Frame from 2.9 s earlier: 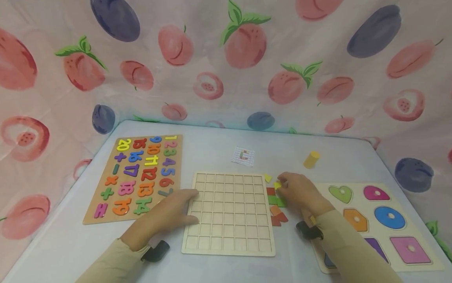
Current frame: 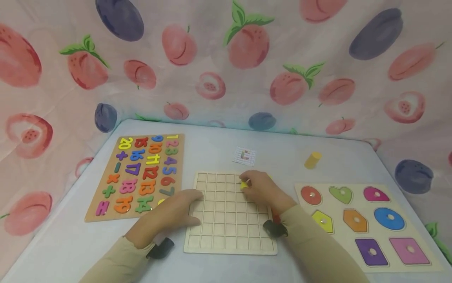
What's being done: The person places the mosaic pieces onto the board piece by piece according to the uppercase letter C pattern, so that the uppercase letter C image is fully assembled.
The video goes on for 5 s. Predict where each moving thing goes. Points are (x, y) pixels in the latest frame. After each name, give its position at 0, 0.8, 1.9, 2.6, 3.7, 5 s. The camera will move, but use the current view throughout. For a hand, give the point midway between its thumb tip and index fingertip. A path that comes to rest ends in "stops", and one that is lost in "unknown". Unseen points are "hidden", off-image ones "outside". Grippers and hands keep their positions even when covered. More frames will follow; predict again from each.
right hand: (242, 183) (239, 183) (242, 187) (267, 180) (273, 190) (274, 189)

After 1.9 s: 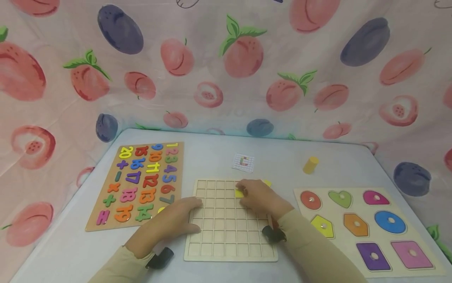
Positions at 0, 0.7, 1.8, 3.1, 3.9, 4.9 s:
right hand: (241, 192) (266, 184) (272, 195) stops

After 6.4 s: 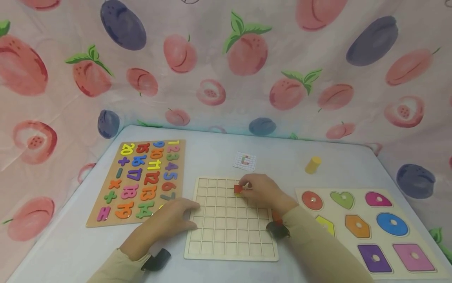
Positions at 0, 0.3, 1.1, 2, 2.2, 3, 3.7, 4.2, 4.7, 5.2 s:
right hand: (242, 188) (236, 189) (235, 190) (235, 188) (243, 184) (271, 181) (273, 184) (274, 187) (275, 186) (272, 182)

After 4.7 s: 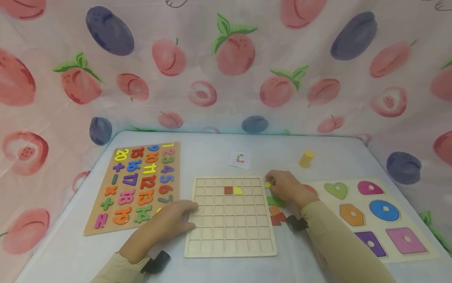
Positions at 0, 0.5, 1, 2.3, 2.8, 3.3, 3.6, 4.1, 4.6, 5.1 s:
yellow quarter-circle mosaic piece: (268, 185) (264, 179) (247, 180) (223, 186) (220, 189) stops
right hand: (271, 182) (267, 178) (248, 178) (225, 185) (222, 187) (221, 188) (221, 189) (220, 190) (226, 184) (252, 181)

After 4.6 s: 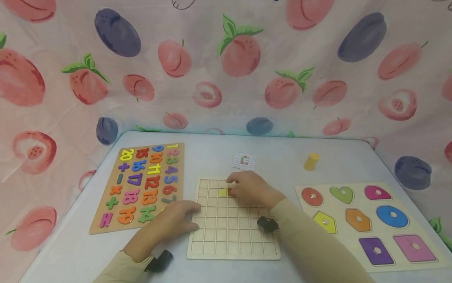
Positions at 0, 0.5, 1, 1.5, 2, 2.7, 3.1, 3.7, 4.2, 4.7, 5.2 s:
green square mosaic piece: (284, 206) (284, 206) (284, 206) (284, 206) (284, 204) (284, 203) (283, 201) (274, 195) (256, 194) (243, 196) (234, 196)
right hand: (230, 186) (256, 183) (276, 190) (286, 202) (286, 202) (286, 201) (286, 200) (277, 194) (259, 195) (245, 196) (235, 197)

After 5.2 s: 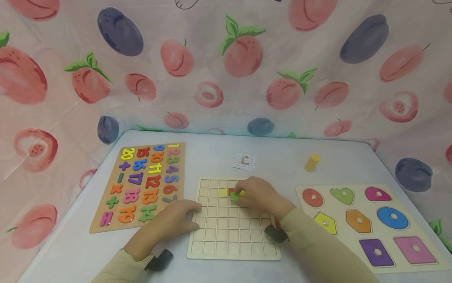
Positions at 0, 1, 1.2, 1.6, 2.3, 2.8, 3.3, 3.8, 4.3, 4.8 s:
green square mosaic piece: (235, 197) (225, 201) stops
right hand: (236, 198) (227, 201) (226, 201) (225, 201) (225, 196) (227, 199) (246, 196) (265, 195) (279, 197) (279, 199)

